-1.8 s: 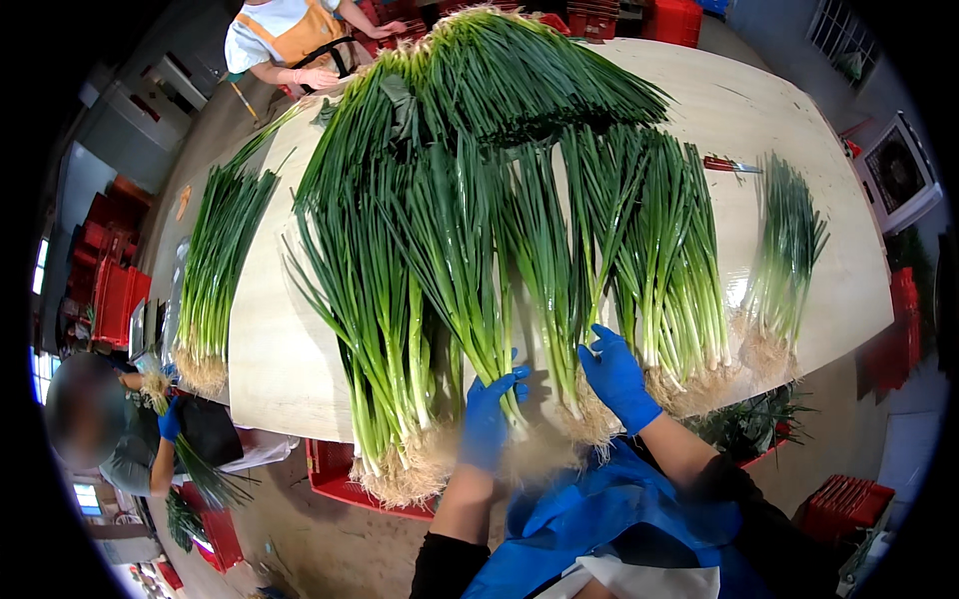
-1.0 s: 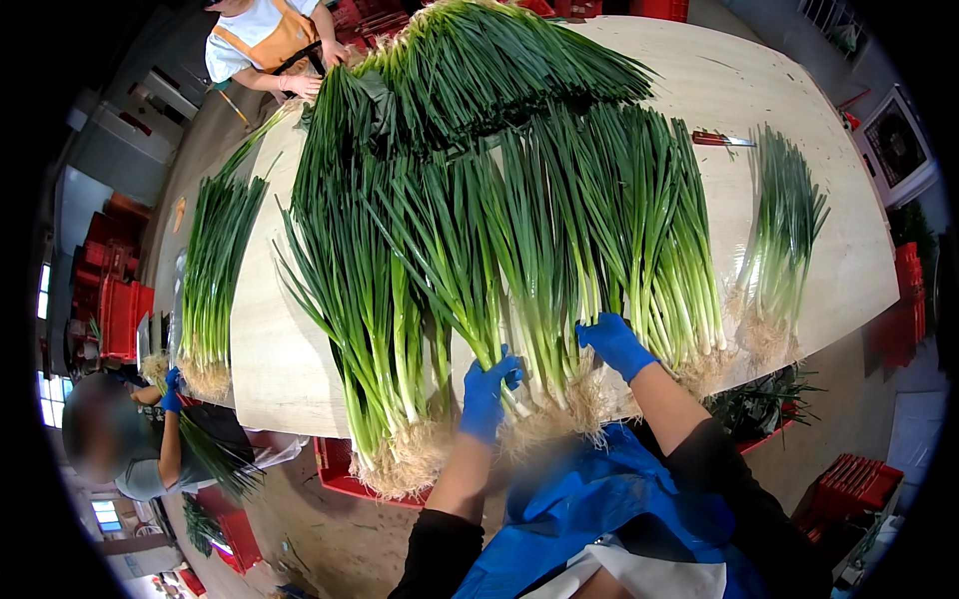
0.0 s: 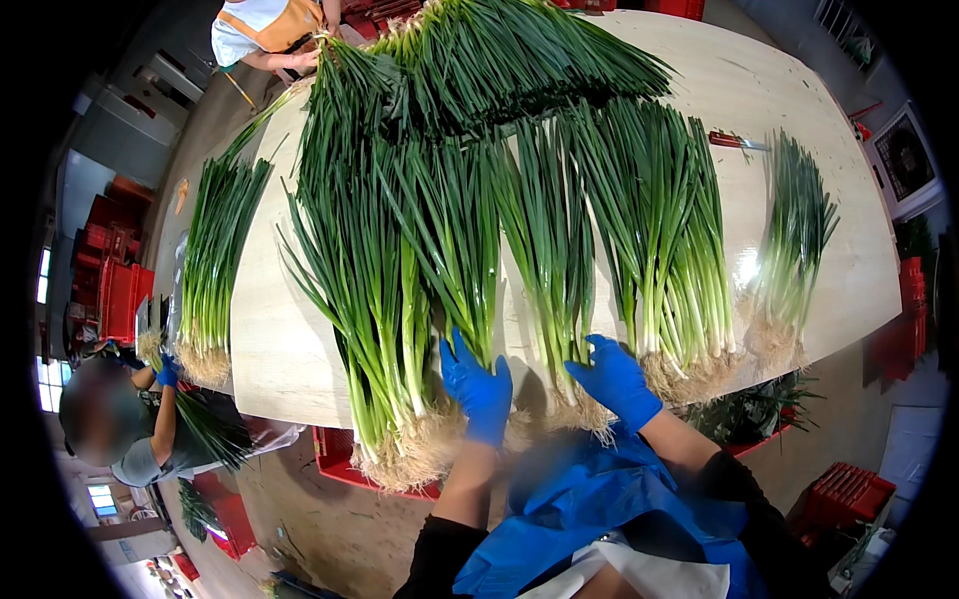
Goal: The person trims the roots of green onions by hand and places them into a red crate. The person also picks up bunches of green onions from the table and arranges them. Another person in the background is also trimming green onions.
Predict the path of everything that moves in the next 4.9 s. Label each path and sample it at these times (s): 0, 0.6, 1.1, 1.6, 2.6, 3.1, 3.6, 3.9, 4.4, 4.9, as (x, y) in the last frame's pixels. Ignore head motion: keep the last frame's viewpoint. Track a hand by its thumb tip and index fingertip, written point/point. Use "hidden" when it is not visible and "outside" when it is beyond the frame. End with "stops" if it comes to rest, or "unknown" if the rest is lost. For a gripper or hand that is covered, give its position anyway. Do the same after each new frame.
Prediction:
left hand: (490, 355)/(456, 331) (551, 342)/(552, 322) (547, 360)/(541, 328) (555, 367)/(552, 345) (655, 293)/(633, 266) (635, 307)/(631, 275) (576, 309)/(574, 268) (539, 305)/(540, 280) (532, 345)/(532, 330) (499, 377)/(521, 365)
right hand: (564, 366)/(586, 339) (572, 364)/(565, 354) (591, 352)/(599, 337) (548, 349)/(559, 324) (677, 364)/(642, 361) (686, 355)/(654, 344) (677, 304)/(651, 287) (596, 327)/(586, 302) (537, 400)/(532, 361) (512, 283)/(513, 297)

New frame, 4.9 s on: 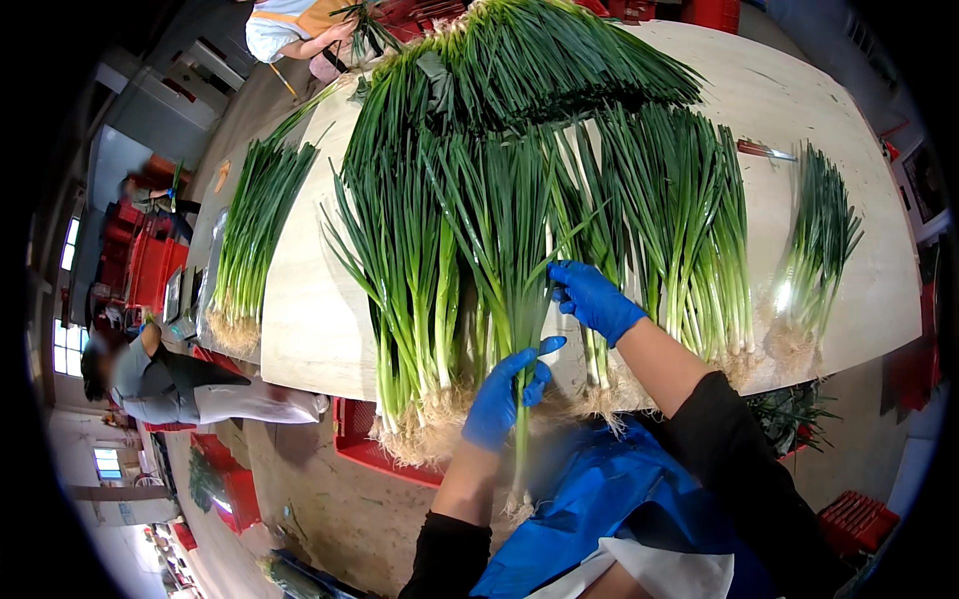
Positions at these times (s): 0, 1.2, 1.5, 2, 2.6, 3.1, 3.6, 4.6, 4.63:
bunch of green onions: (487, 270) (501, 263) (493, 253) (495, 261) (495, 261) (517, 271) (511, 260) (529, 290) (528, 294)
left hand: (529, 352)/(551, 345) (542, 310)/(528, 278) (516, 304)/(489, 273) (569, 340)/(563, 297) (597, 330)/(583, 323) (548, 340)/(548, 329) (550, 346)/(543, 335) (537, 364)/(518, 348) (530, 377)/(517, 363)
right hand: (549, 267)/(549, 281) (760, 401)/(757, 400) (621, 373)/(623, 361) (606, 357)/(621, 326) (581, 383)/(590, 367) (589, 353)/(603, 335) (571, 353)/(591, 321) (507, 423)/(505, 394) (506, 432)/(503, 405)

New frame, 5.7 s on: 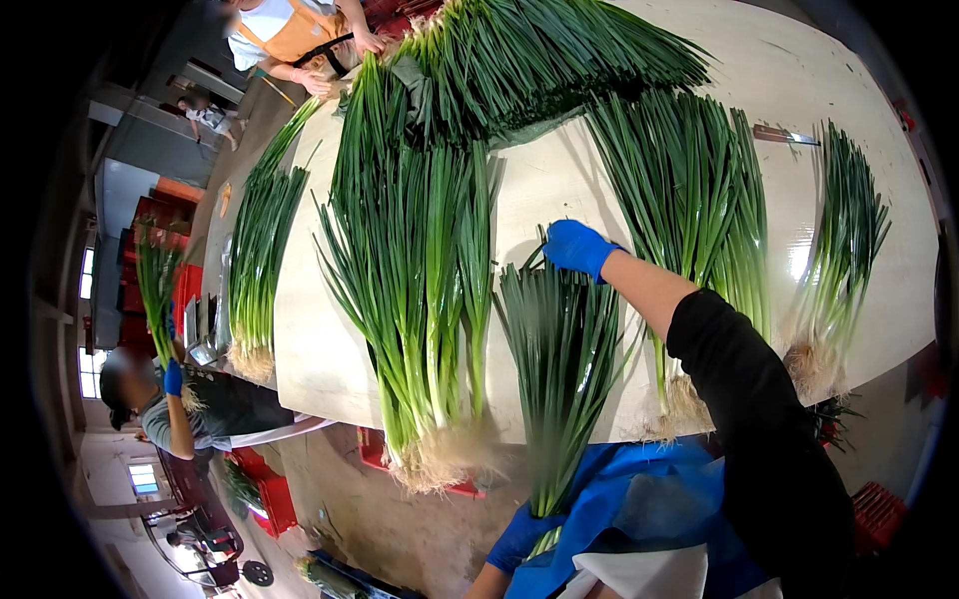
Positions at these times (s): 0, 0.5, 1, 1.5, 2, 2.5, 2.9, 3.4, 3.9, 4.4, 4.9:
bunch of green onions: (557, 397) (560, 392) (561, 393) (557, 394) (555, 393) (560, 396) (553, 401) (531, 401) (551, 378) (546, 372) (571, 386)
left hand: (565, 517)/(560, 493) (562, 517)/(561, 497) (558, 520)/(555, 499) (555, 523)/(553, 503) (553, 523)/(552, 504) (551, 522)/(551, 505) (545, 528)/(547, 508) (530, 545)/(537, 516) (544, 497)/(549, 471) (546, 510)/(549, 476) (549, 516)/(545, 493)
right hand: (546, 250)/(555, 248) (572, 236)/(579, 234) (636, 228)/(653, 227) (592, 322)/(616, 322) (592, 320)/(608, 331) (624, 331)/(628, 328) (725, 404)/(749, 396) (556, 468)/(534, 464) (542, 416)/(558, 377) (560, 428)/(562, 414) (574, 441)/(554, 428)

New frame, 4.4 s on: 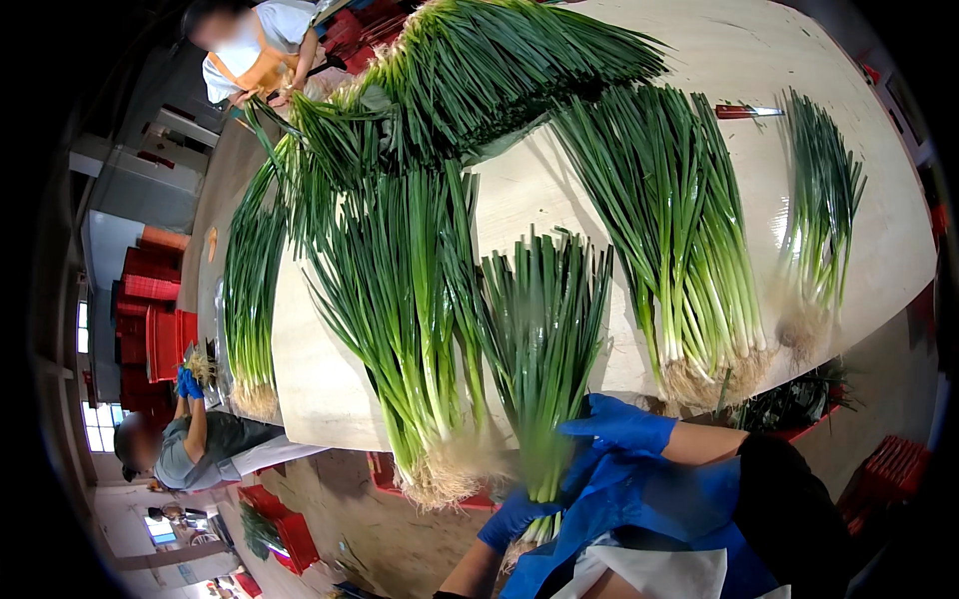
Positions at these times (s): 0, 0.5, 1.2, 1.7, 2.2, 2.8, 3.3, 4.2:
bunch of green onions: (542, 374) (569, 384) (448, 305) (465, 303) (474, 299) hidden hidden hidden
large pile of green onions: (405, 322) (405, 322) (405, 322) (407, 311) (416, 324) (386, 310) (307, 346) (314, 354)
left hand: (561, 510)/(560, 477) (566, 516)/(559, 494) (483, 424)/(422, 378) (492, 402)/(440, 363) (507, 402)/(453, 372) (444, 391)/(433, 365) (339, 394)/(320, 363) (295, 467)/(300, 449)
right hand: (563, 426)/(563, 413) (579, 438)/(557, 428) (461, 310)/(459, 304) (486, 325)/(483, 319) (479, 313)/(494, 283) (410, 335)/(441, 292) (306, 348)/(318, 310) (309, 349)/(317, 315)

